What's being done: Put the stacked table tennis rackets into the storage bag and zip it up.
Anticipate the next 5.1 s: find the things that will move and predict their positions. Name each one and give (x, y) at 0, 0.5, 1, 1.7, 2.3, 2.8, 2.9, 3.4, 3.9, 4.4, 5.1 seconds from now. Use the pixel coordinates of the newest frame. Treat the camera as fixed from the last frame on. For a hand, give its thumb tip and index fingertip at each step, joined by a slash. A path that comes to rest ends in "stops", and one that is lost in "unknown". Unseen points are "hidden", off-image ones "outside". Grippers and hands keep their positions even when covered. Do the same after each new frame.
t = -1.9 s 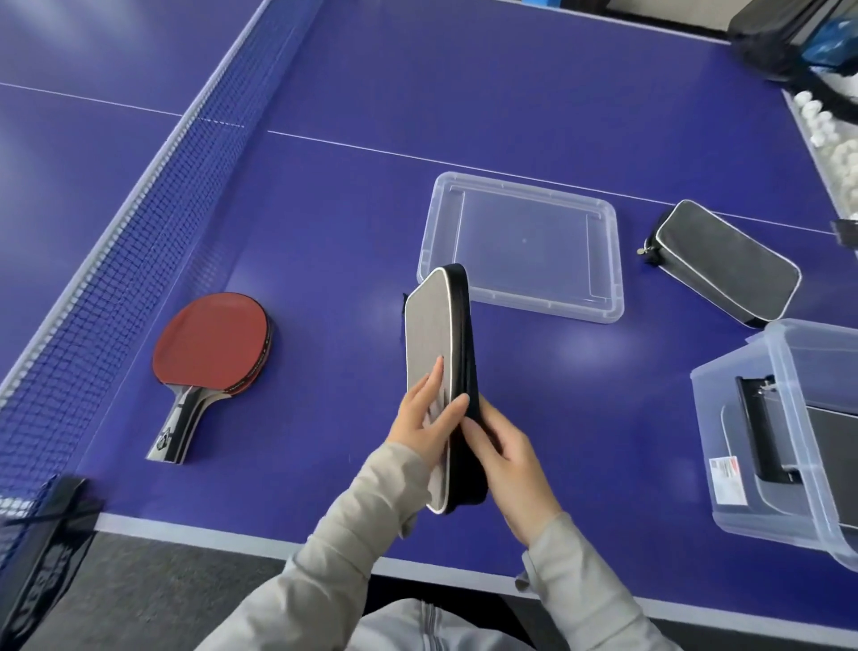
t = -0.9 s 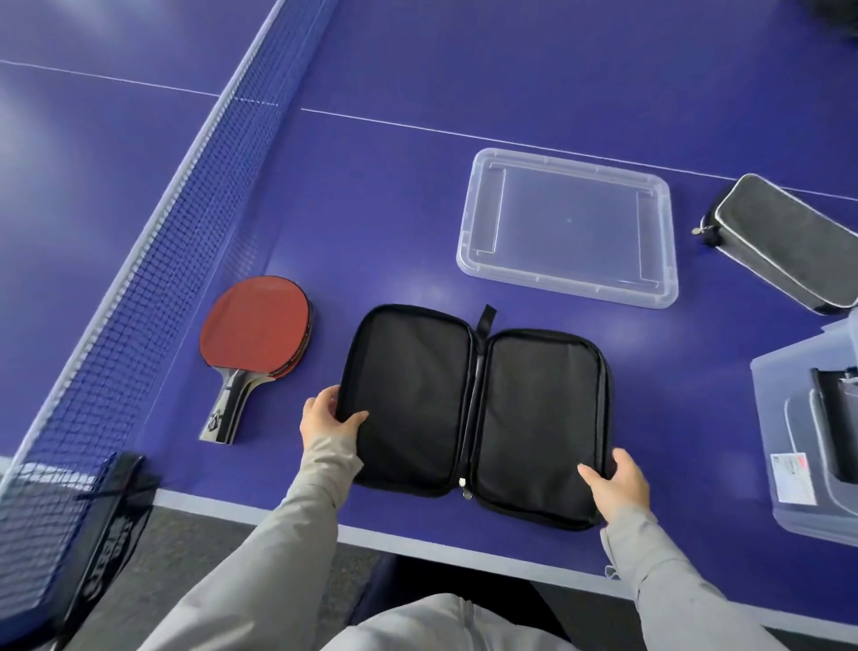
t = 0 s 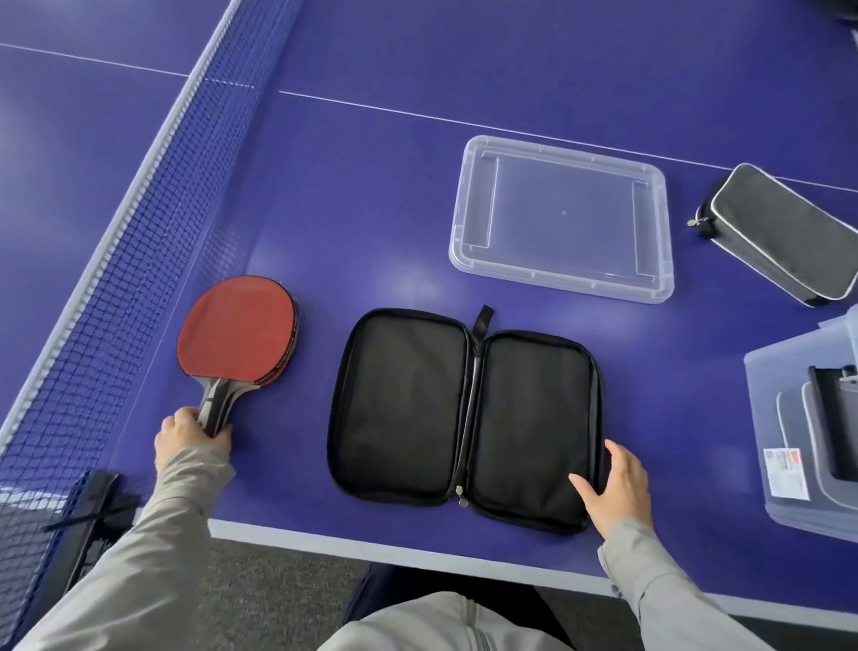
gray zippered racket bag: (466, 416) (466, 416) (466, 416) (466, 416) (466, 416) (464, 415) (472, 415) (548, 421) (540, 430) (542, 432) (555, 400)
stacked pair of red rackets: (236, 346) (265, 352) (495, 396) (542, 404) (542, 406) (542, 406) (542, 406) hidden hidden hidden hidden
left hand: (230, 431)/(197, 424) (272, 436)/(253, 447) (492, 484)/(474, 481) (540, 482)/(522, 476) (409, 449)/(369, 445) (338, 470)/(329, 439) (340, 478)/(343, 438) (610, 531)/(601, 475) (499, 411)/(458, 390) (533, 402)/(508, 401) (534, 376)/(490, 369)
right hand: (575, 477)/(608, 445) (573, 474)/(609, 441) (575, 476)/(611, 439) (575, 477)/(608, 439) (581, 497)/(598, 447) (580, 496)/(598, 446) (580, 496)/(598, 445) (640, 409)/(618, 411) (600, 435)/(612, 428) (609, 436)/(613, 407) (647, 471)/(664, 454)

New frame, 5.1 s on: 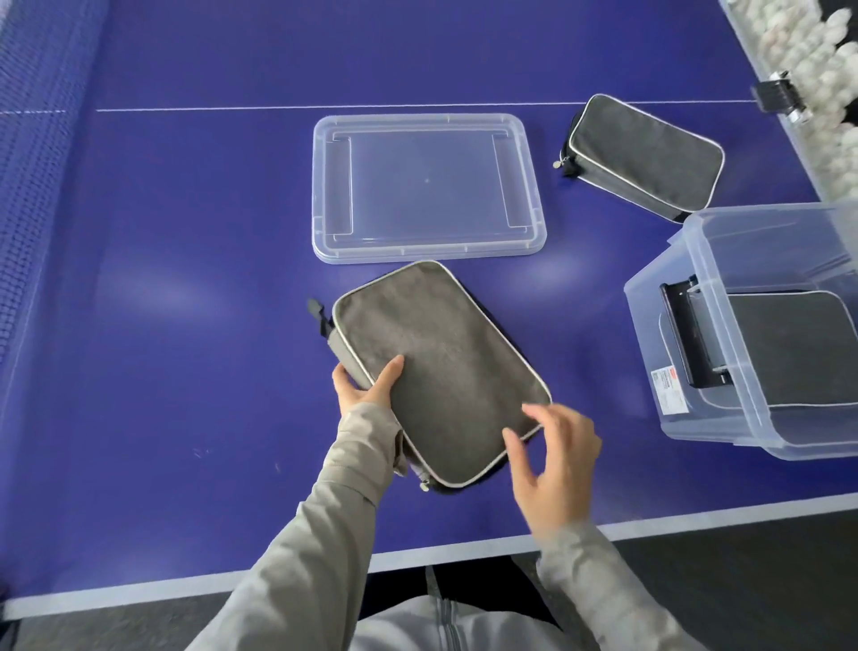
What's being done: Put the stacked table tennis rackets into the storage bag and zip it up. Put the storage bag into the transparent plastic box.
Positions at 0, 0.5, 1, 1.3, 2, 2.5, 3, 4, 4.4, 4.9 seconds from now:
gray zippered racket bag: (437, 373) (390, 340) (402, 366) (413, 376) (362, 449) (350, 418) (338, 339) (668, 473) outside outside
left hand: (398, 357)/(361, 358) (358, 344)/(321, 368) (351, 359)/(317, 366) (366, 366)/(329, 348) (368, 441)/(370, 355) (324, 397)/(284, 351) (305, 373)/(289, 351) (535, 487)/(508, 417) (747, 492)/(726, 425) (816, 329)/(795, 272)
right hand: (510, 427)/(525, 405) (454, 435)/(461, 441) (538, 396)/(548, 406) (527, 374)/(529, 379) (470, 333)/(471, 331) (455, 335)/(478, 298) (424, 370)/(457, 350) outside/(824, 441) outside outside

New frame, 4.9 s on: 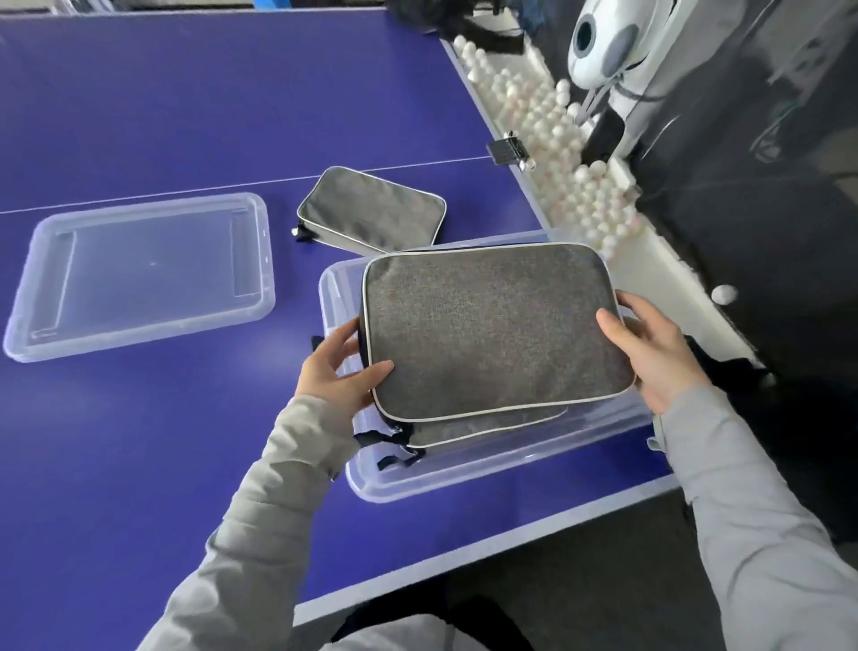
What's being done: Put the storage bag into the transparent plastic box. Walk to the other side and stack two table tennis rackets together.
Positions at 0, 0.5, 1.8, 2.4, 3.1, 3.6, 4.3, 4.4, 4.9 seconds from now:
gray zippered racket bag: (493, 332) (478, 362) (495, 359) (495, 359) hidden hidden hidden hidden hidden
left hand: (386, 364)/(363, 313) (431, 392)/(395, 365) (464, 337)/(383, 303) (289, 502)/(188, 505) outside outside outside outside unknown
right hand: (596, 312)/(599, 289) (534, 372)/(552, 329) (537, 324)/(554, 276) (330, 428)/(317, 357) outside outside outside outside outside

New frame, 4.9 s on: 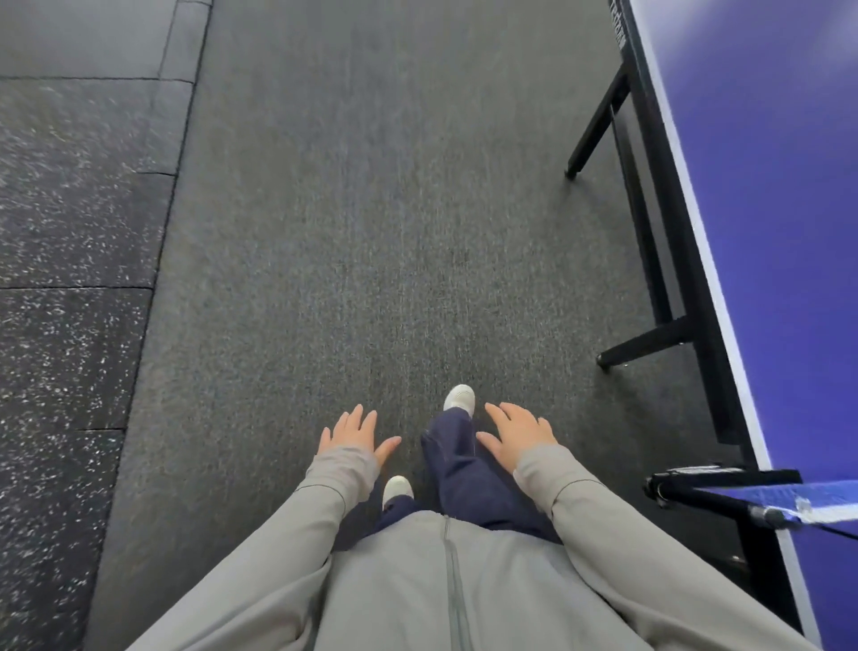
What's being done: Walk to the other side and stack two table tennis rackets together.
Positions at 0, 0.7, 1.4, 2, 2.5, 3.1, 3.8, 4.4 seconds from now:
left hand: (395, 434)/(370, 407) (444, 231)/(422, 221) (438, 67)/(419, 75) outside outside outside outside outside
right hand: (479, 431)/(488, 403) (543, 265)/(552, 261) (530, 93)/(540, 101) (547, 12)/(555, 27) outside outside outside outside

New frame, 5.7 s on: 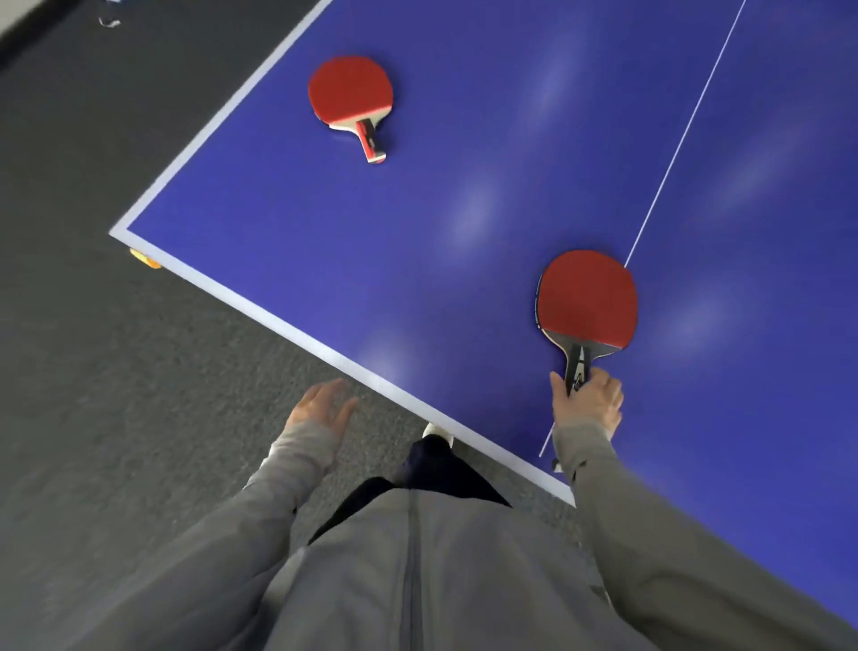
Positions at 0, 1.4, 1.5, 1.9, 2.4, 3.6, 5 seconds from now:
red racket with dark gray handle: (586, 314) (546, 215) (552, 219) (553, 263) (493, 261) (442, 260) outside
red racket with red-and-black handle: (354, 101) (356, 82) (364, 90) (417, 232) (428, 253) (397, 240) outside
left hand: (354, 400)/(342, 381) (375, 132)/(371, 135) (376, 153)/(371, 151) (412, 306)/(400, 302) (431, 331)/(424, 322) (427, 319)/(427, 316) outside
right hand: (557, 376)/(596, 377) (510, 275)/(535, 282) (514, 282)/(539, 288) (522, 328)/(547, 332) (464, 323)/(490, 326) (438, 338)/(458, 328) outside

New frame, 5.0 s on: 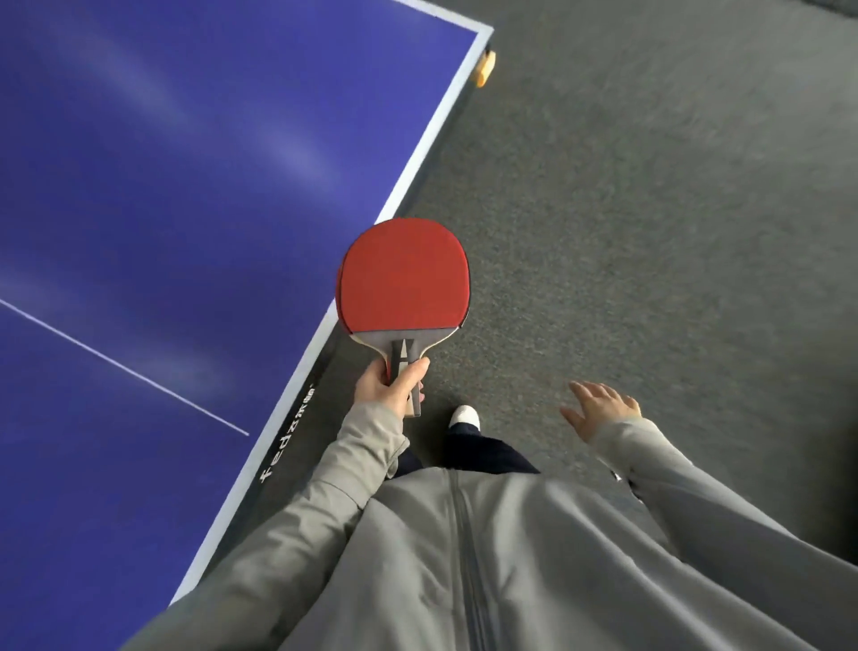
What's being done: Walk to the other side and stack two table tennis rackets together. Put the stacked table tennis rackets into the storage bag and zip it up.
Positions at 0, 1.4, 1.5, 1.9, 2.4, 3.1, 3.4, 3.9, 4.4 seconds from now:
red racket with dark gray handle: (405, 294) outside outside outside outside outside outside outside outside
red racket with red-and-black handle: (399, 297) outside outside outside outside outside outside outside outside
left hand: (420, 362)/(414, 368) outside outside outside outside outside outside outside outside
right hand: (560, 407)/(570, 380) (691, 45)/(682, 50) (700, 17)/(691, 22) outside outside outside outside outside outside

